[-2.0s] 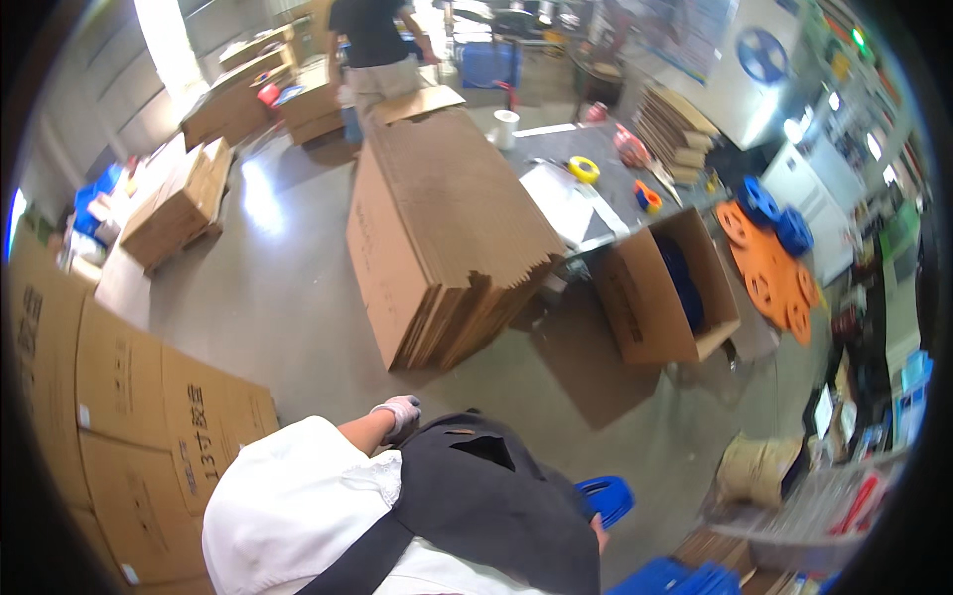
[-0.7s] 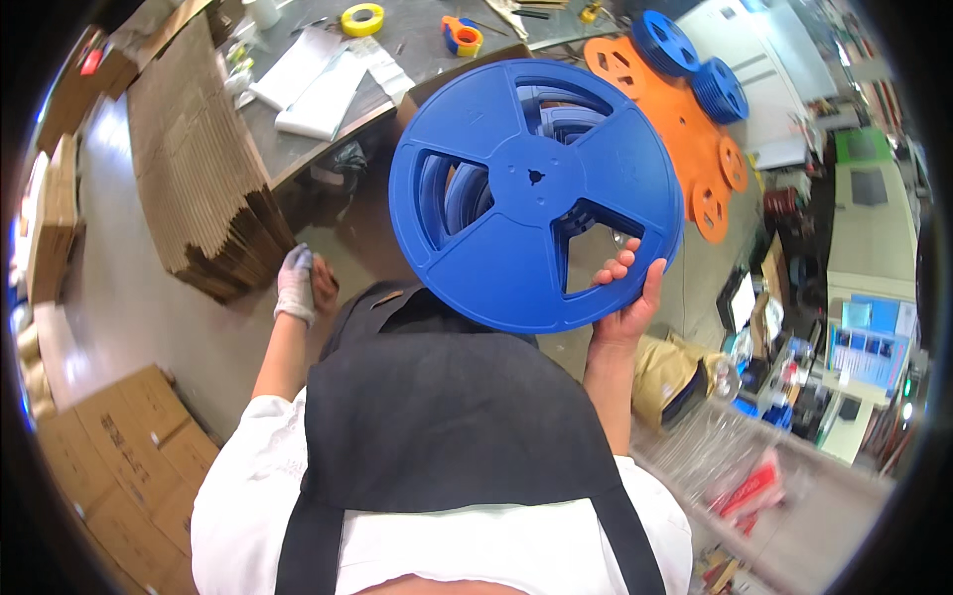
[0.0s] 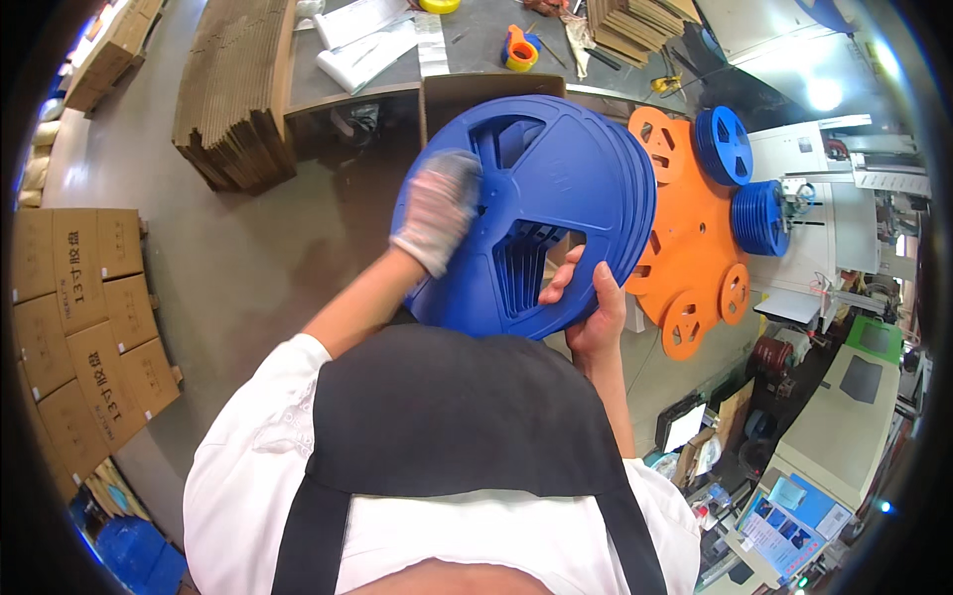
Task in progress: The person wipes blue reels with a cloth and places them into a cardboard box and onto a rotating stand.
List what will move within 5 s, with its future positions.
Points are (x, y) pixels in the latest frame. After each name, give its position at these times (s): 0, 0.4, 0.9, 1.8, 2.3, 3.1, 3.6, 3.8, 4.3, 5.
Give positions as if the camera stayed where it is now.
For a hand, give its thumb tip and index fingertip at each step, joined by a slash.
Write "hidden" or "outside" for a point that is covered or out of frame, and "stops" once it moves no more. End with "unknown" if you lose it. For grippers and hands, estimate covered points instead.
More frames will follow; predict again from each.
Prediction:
blue plastic reel: (506, 201) (535, 167) (545, 142) (466, 170) (478, 148) hidden hidden hidden hidden hidden
blue plastic reel: hidden hidden hidden (619, 220) (634, 234) (601, 174) (504, 99) (498, 99) (505, 133) (555, 108)
brown wiping cloth: hidden hidden hidden (466, 243) (489, 208) (437, 264) (381, 203) (374, 208) (373, 232) (372, 175)
left hand: (475, 181)/(477, 170) (419, 234)/(436, 188) (459, 228)/(473, 200) (460, 208)/(461, 208) (480, 176)/(480, 180) (443, 240)/(430, 229) (388, 190)/(355, 159) (380, 199)/(337, 168) (434, 232)/(444, 190) (441, 185)/(461, 165)
right hand: (608, 261)/(575, 253) (663, 221)/(633, 211) (668, 149)/(634, 146) (672, 236)/(650, 235) (676, 254)/(658, 255) (652, 181)/(637, 180) (647, 133)/(612, 117) (641, 138)/(607, 122) (630, 152)/(597, 143) (668, 166)/(645, 148)

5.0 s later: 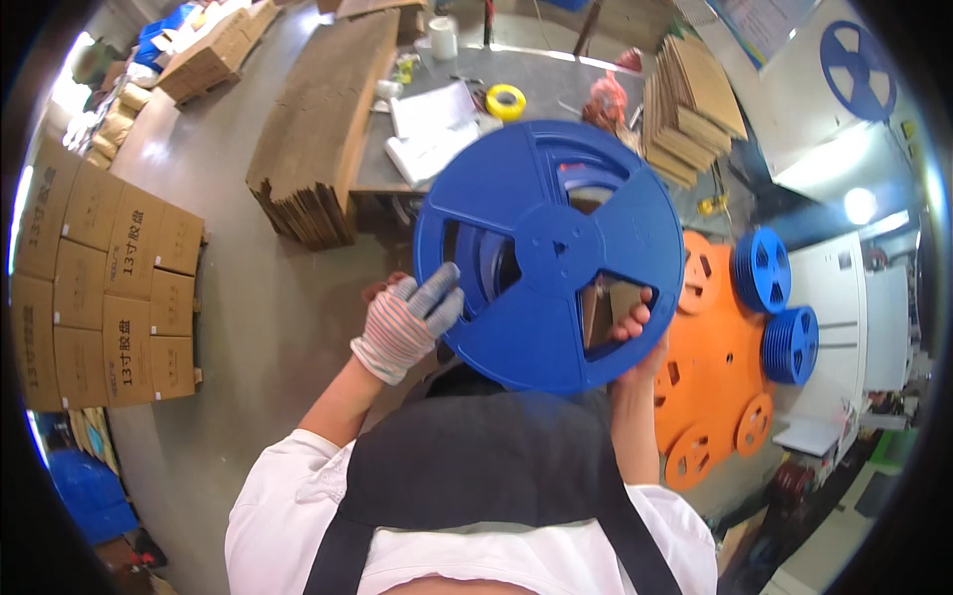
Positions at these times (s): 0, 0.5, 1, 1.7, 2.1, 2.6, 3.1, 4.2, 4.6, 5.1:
blue plastic reel: (557, 250) (546, 252) (527, 266) (464, 234) (472, 219) (477, 223) (487, 227) (489, 230) stops
blue plastic reel: hidden hidden (571, 329) (584, 326) (587, 326) (589, 327) (590, 344) (579, 348) stops
brown wiping cloth: (381, 290) (378, 298) (397, 327) (419, 360) (415, 362) (417, 364) stops
left hand: (440, 309)/(457, 296) (434, 314)/(449, 296) (441, 327)/(440, 305) (412, 321)/(420, 311) (405, 322)/(420, 311) (398, 333)/(426, 324) (412, 324)/(424, 319) (416, 325)/(430, 317) stops
right hand: (670, 310)/(648, 292) (662, 308)/(632, 288) (645, 280)/(610, 272) (616, 317)/(601, 320) (605, 323)/(598, 329) (605, 323)/(599, 328) (602, 325)/(595, 329) stops

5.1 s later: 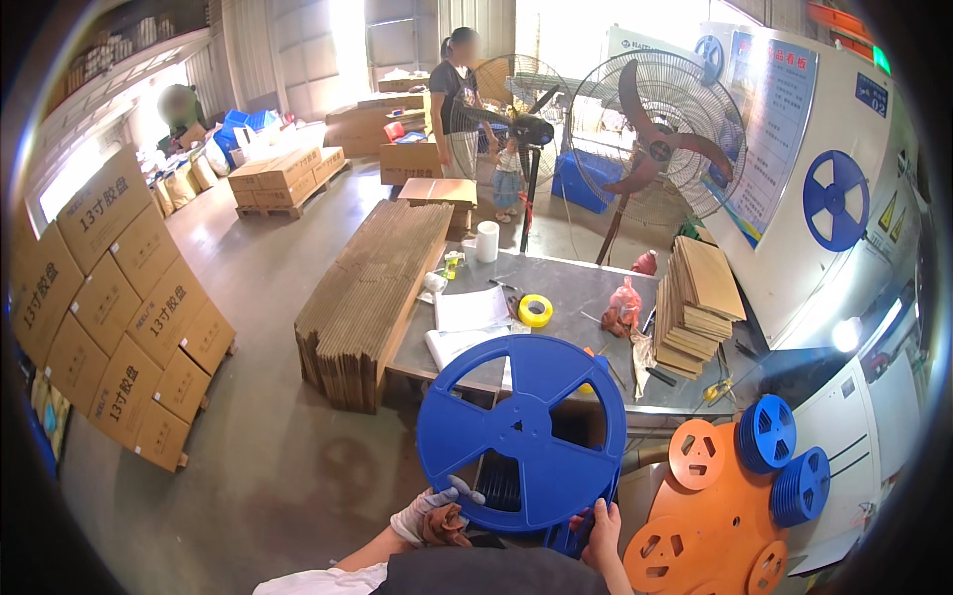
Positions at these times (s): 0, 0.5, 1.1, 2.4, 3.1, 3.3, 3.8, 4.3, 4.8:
blue plastic reel: (520, 427) (511, 427) (500, 419) (525, 453) (529, 454) (527, 461) hidden hidden hidden
blue plastic reel: (581, 528) (589, 506) (585, 503) (620, 533) (642, 537) (642, 538) (632, 500) (611, 487) (604, 484)
brown wiping cloth: (444, 525) (450, 525) (455, 516) (461, 523) (523, 509) (521, 513) (493, 530) (485, 498) (487, 520)
left hand: (450, 491)/(462, 488) (459, 493)/(469, 488) (466, 487)/(470, 479) (472, 494)/(477, 488) (523, 484)/(523, 484) (526, 491)/(525, 488) (497, 513)/(495, 484) (522, 515)/(544, 507) (523, 518)/(538, 508)
right hand: (603, 499)/(596, 506) (606, 502)/(600, 507) (617, 502)/(609, 505) (659, 543)/(646, 543) (670, 558)/(663, 556) (671, 558)/(663, 557) (711, 530)/(691, 520) (698, 512)/(675, 503) (697, 489)/(671, 483)

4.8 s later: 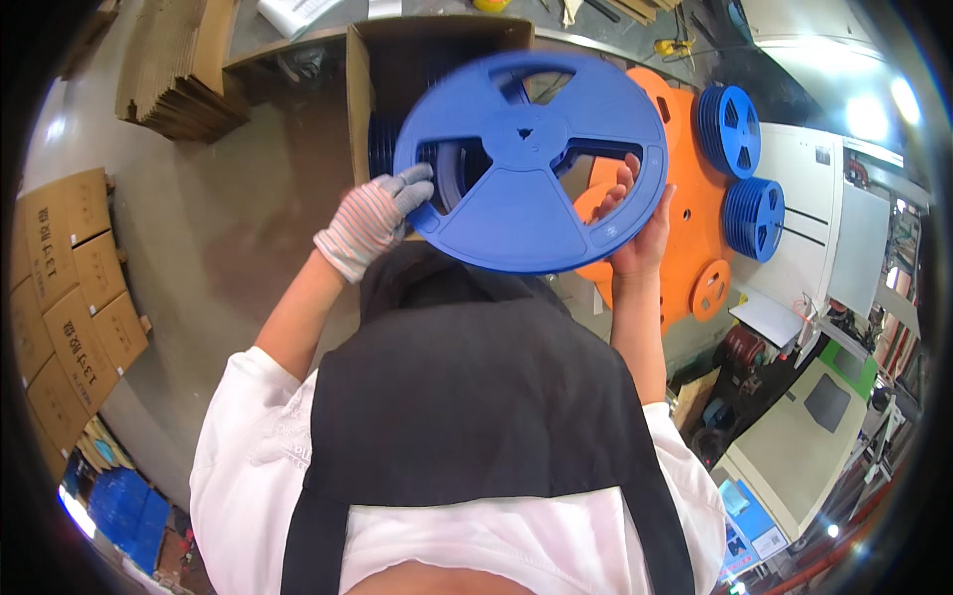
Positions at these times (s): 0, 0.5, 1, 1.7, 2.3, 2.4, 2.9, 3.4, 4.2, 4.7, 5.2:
blue plastic reel: (526, 144) (448, 125) (378, 135) (418, 107) hidden hidden hidden hidden hidden hidden hidden
blue plastic reel: hidden (606, 204) (576, 204) (582, 216) (562, 149) (554, 148) (506, 164) (491, 166) (502, 162) (526, 135) (531, 145)
brown wiping cloth: (357, 228) (372, 262) (396, 221) (429, 177) (389, 186) (387, 189) (404, 105) (480, 155) (352, 159) (344, 202) (381, 227)
left hand: (410, 209)/(426, 190) (373, 212)/(378, 197) (380, 184)/(378, 178) (420, 151)/(414, 139) (388, 177)/(380, 135) (392, 172)/(405, 138) (426, 124)/(427, 111) (509, 189)/(516, 181) (347, 163)/(354, 155) (403, 224)/(431, 187) (424, 216)/(430, 187)
right hand: (673, 183)/(632, 159) (665, 210)/(637, 202) (640, 227)/(611, 217) (641, 248)/(615, 236) (670, 221)/(649, 204) (666, 216)/(643, 199) (643, 198)/(613, 206) (633, 205)/(596, 218) (650, 208)/(614, 215) (670, 185)/(641, 183) (691, 170)/(639, 143)

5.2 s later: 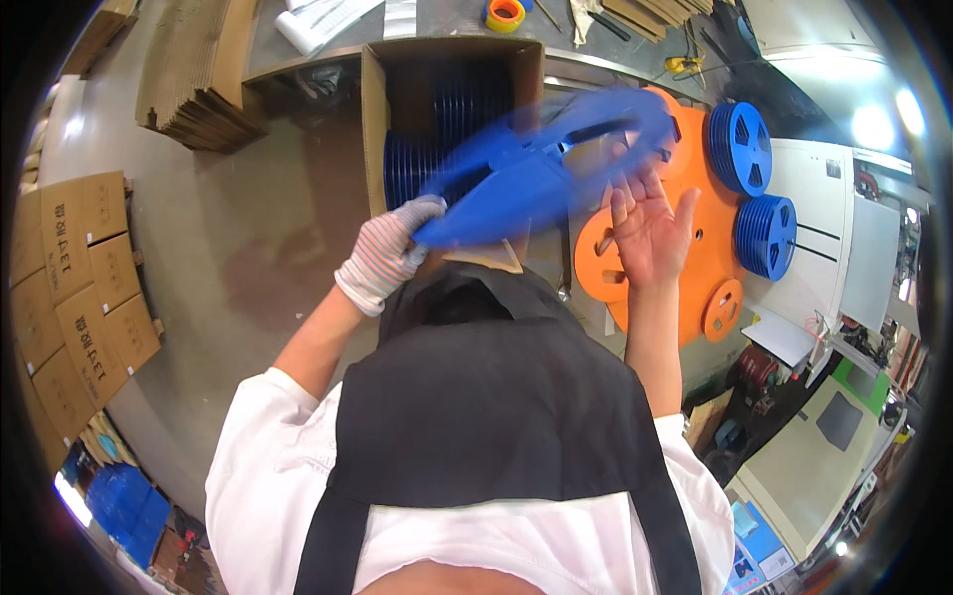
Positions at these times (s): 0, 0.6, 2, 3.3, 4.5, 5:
blue plastic reel: (539, 167) (487, 152) (531, 191) (522, 219) (513, 205) (552, 177)
brown wiping cloth: (393, 247) (445, 283) (414, 275) (440, 180) (475, 160) (394, 228)
left hand: (435, 236)/(440, 208) (457, 254)/(460, 234) (411, 221)/(427, 217) (462, 203)/(476, 185) (491, 196)/(514, 162) (379, 200)/(395, 193)
right hand: (696, 189)/(643, 163) (629, 227)/(615, 221) (665, 223)/(625, 203) (646, 239)/(610, 210) (642, 222)/(600, 200) (669, 217)/(630, 187)

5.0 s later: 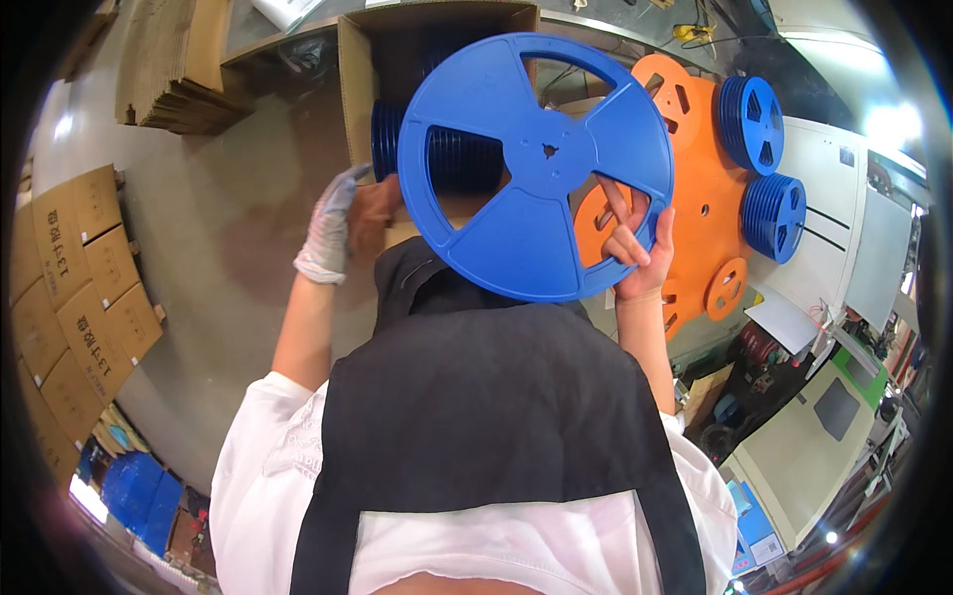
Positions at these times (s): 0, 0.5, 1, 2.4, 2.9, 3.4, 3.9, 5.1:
blue plastic reel: (545, 155) (511, 151) (481, 164) (457, 113) (400, 101) (411, 113) hidden hidden
brown wiping cloth: (374, 213) (426, 266) (451, 276) (459, 185) (394, 164) (402, 169) (395, 252) hidden
left hand: (356, 184)/(374, 175) (413, 235)/(420, 198) (540, 288)/(536, 259) (485, 191)/(469, 171) (400, 127)/(397, 119) (404, 138)/(398, 126) (402, 224)/(396, 212) (470, 281)/(457, 289)
right hand: (675, 204)/(633, 168) (632, 173)/(600, 163) (643, 200)/(576, 183) (628, 260)/(601, 251) (621, 290)/(595, 280) (620, 286)/(597, 280) (628, 250)/(614, 253) (710, 137)/(714, 130)

